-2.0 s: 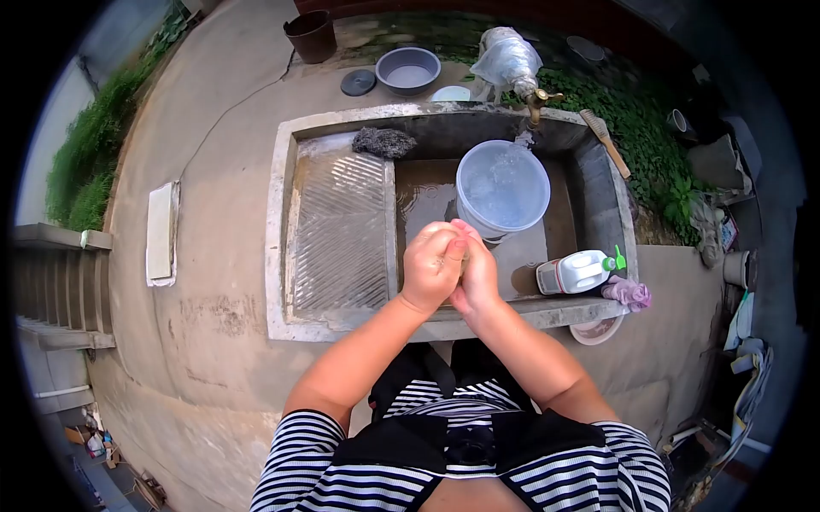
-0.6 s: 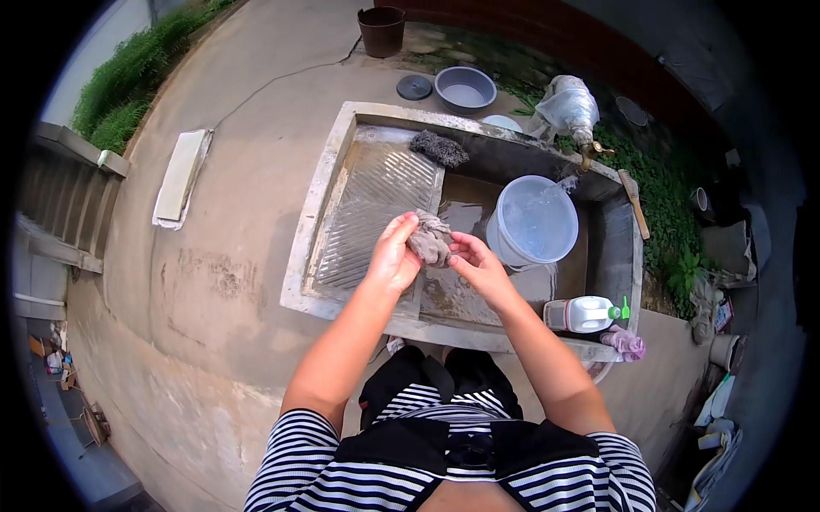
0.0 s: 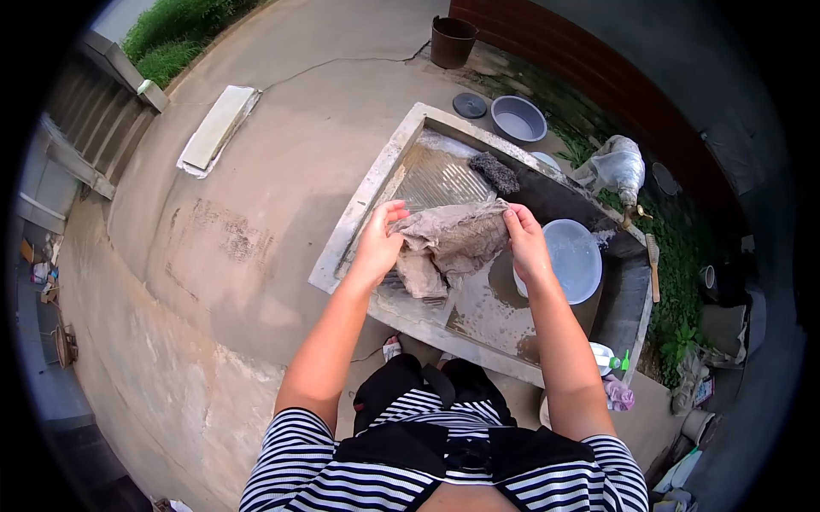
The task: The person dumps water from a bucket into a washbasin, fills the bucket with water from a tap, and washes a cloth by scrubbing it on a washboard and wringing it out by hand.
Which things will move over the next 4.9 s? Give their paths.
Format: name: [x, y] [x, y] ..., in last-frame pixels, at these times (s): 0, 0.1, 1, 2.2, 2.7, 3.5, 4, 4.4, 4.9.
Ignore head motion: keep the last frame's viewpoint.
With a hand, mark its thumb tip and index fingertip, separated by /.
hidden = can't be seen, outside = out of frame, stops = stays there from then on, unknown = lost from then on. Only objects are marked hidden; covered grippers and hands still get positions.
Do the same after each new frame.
grey-beige cloth: [448, 241] [445, 235] [423, 225] [453, 224] [453, 224] [438, 216] [433, 217] [430, 232] [432, 225]
left hand: [400, 235]/[405, 207] [382, 225]/[385, 211] [420, 241]/[412, 222] [452, 243]/[460, 222] [453, 245]/[460, 223] [436, 218]/[433, 211] [433, 201]/[430, 201] [430, 233]/[427, 230] [430, 229]/[428, 226]
right hand: [506, 209]/[496, 210] [504, 192]/[494, 193] [541, 225]/[536, 223] [551, 226]/[546, 229] [558, 230]/[554, 233] [441, 206]/[439, 198] [434, 205]/[433, 197] [433, 227]/[428, 216] [432, 223]/[430, 215]

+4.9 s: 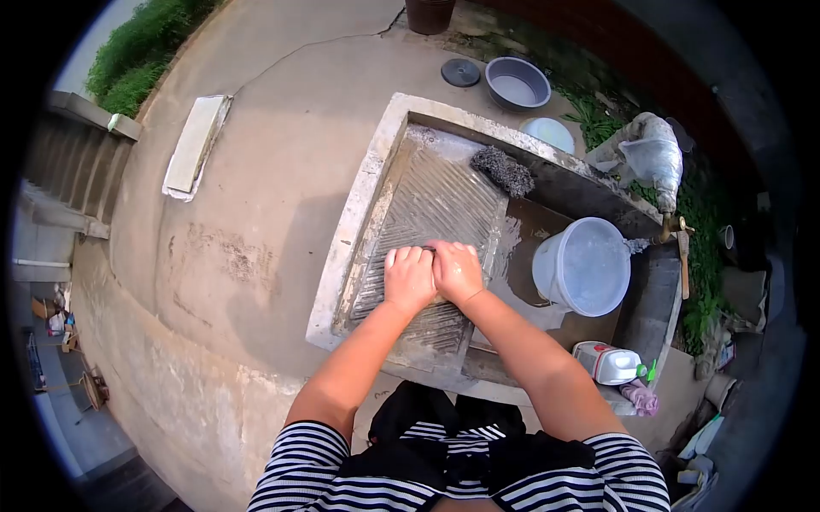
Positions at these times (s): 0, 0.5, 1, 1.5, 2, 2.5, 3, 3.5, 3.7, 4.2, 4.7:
grey-beige cloth: [433, 260] [429, 253] [432, 253] [433, 261] [434, 262] [437, 263] [438, 315] [449, 292] [440, 290] [439, 264] [448, 254]
left hand: [432, 266]/[428, 261] [429, 254]/[426, 248] [432, 245]/[427, 238] [431, 256]/[429, 250] [433, 248]/[429, 245] [435, 250]/[433, 239] [406, 316]/[411, 304] [321, 288]/[327, 278] [338, 294]/[342, 282] [406, 302]/[408, 284] [454, 265]/[443, 241]
right hand: [434, 258]/[429, 247] [430, 246]/[427, 232] [432, 244]/[430, 228] [432, 249]/[430, 236] [437, 240]/[438, 226] [441, 249]/[440, 238] [467, 312]/[473, 293] [573, 258]/[559, 247] [511, 229]/[490, 221] [573, 247]/[569, 239] [589, 259]/[582, 257]

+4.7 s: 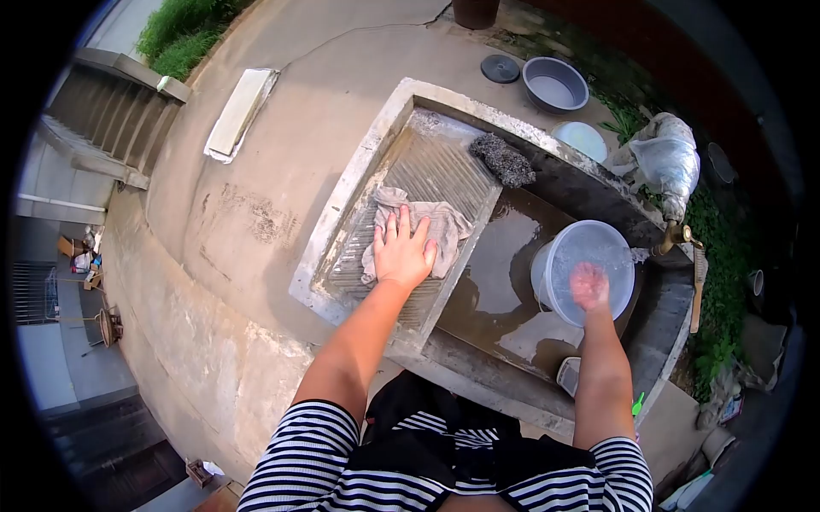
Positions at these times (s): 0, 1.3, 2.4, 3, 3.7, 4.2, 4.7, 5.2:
grey-beige cloth: [427, 232] [418, 231] [397, 257] [406, 227] [402, 283] [402, 287] [402, 271] [399, 300]
left hand: [431, 243]/[424, 218] [421, 243]/[419, 218] [360, 237]/[365, 220] [401, 216]/[401, 210] [397, 286]/[395, 282] [398, 285]/[397, 280] [398, 268]/[397, 266] [390, 299]/[379, 273]
right hand: [593, 268]/[585, 265] [445, 233]/[429, 234] [426, 225]/[432, 221] [407, 216]/[414, 210] [399, 289]/[398, 275] [401, 287]/[402, 272] [401, 271]/[401, 263] [395, 313]/[406, 296]

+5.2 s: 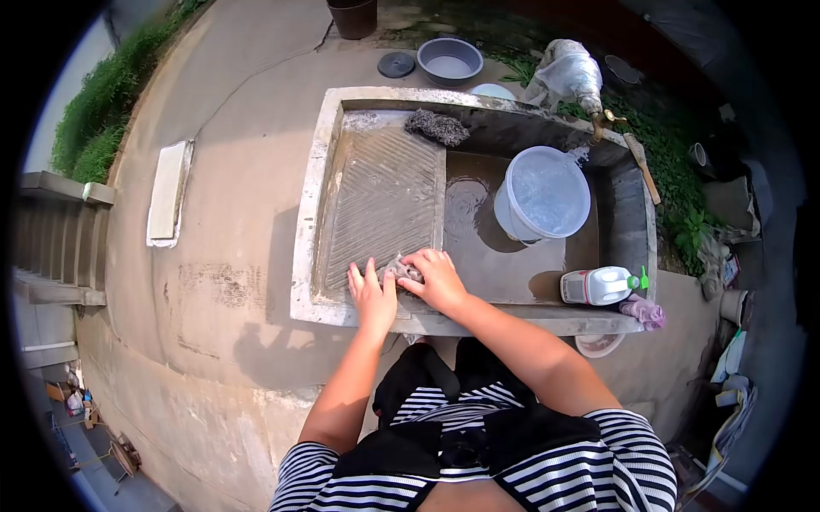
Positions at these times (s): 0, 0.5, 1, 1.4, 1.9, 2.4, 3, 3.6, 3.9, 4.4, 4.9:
grey-beige cloth: [401, 271] [488, 254] [490, 253] [489, 248] [451, 215] [464, 221] [473, 226] [380, 215] [403, 210] [397, 214] [392, 234]
left hand: [392, 274]/[371, 258] [473, 222]/[481, 223] [471, 227]/[476, 227] [468, 221]/[477, 225] [418, 199]/[416, 197] [443, 234]/[442, 207] [417, 225]/[410, 204] [320, 228]/[324, 213] [361, 221]/[354, 213] [381, 221]/[372, 211] [389, 239]/[389, 238]
right hand: [402, 284]/[405, 264] [477, 256]/[492, 233] [610, 126]/[619, 110] [601, 112]/[611, 110] [557, 185]/[553, 188] [489, 196]/[478, 201] [484, 237]/[484, 228] [442, 179]/[427, 173] [554, 190]/[551, 191] [425, 181]/[408, 194] [391, 229]/[390, 224]

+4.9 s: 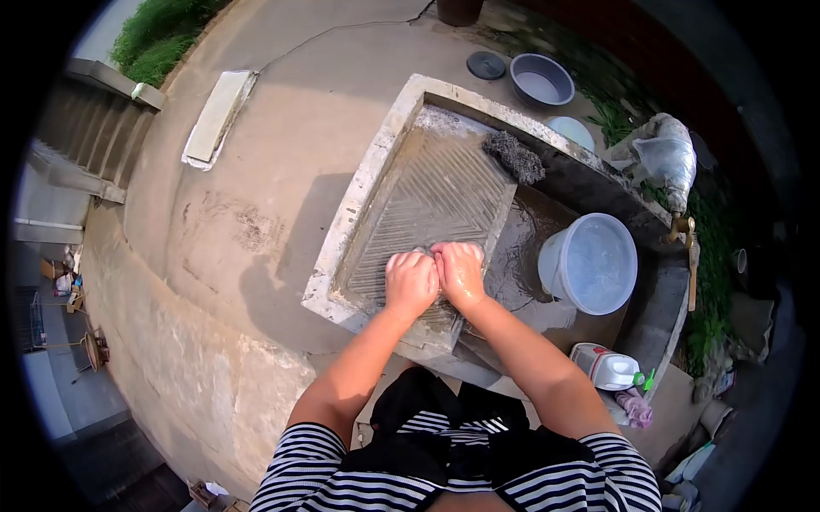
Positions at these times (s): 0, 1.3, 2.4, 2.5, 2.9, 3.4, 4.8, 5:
grey-beige cloth: [434, 261] [427, 273] [420, 289] [418, 286] [406, 252] [438, 250] [453, 239] [452, 238]
left hand: [430, 266]/[430, 264] [423, 274]/[419, 269] [393, 301]/[394, 276] [385, 292]/[383, 275] [325, 274]/[330, 267] [389, 290]/[394, 270] [418, 226]/[414, 224] [414, 231]/[410, 220]
right hand: [436, 256]/[436, 249] [429, 278]/[427, 263] [453, 300]/[449, 285] [456, 292]/[454, 281] [492, 220]/[484, 210] [606, 252]/[604, 244] [586, 230]/[571, 236] [551, 213]/[526, 211]

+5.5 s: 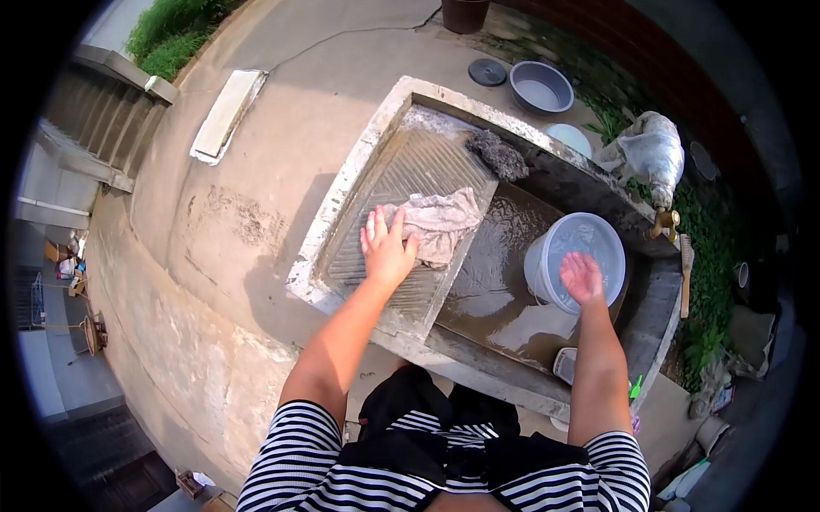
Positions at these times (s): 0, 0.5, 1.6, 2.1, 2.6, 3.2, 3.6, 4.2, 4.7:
grey-beige cloth: [437, 225] [419, 229] [408, 267] [407, 273] [407, 275] [414, 243] [415, 287] [425, 214] [419, 236]
left hand: [415, 236]/[401, 210] [410, 231]/[407, 228] [405, 273]/[402, 266] [406, 281]/[402, 273] [405, 277]/[402, 271] [411, 230]/[407, 229] [402, 298]/[406, 275] [294, 189]/[302, 175] [368, 244]/[372, 237]
right hand: [586, 255]/[573, 253] [426, 215]/[430, 203] [409, 270]/[407, 254] [412, 278]/[407, 266] [409, 273]/[407, 263] [415, 224]/[416, 219] [424, 296]/[423, 270] [437, 186]/[435, 185] [588, 251]/[584, 247]

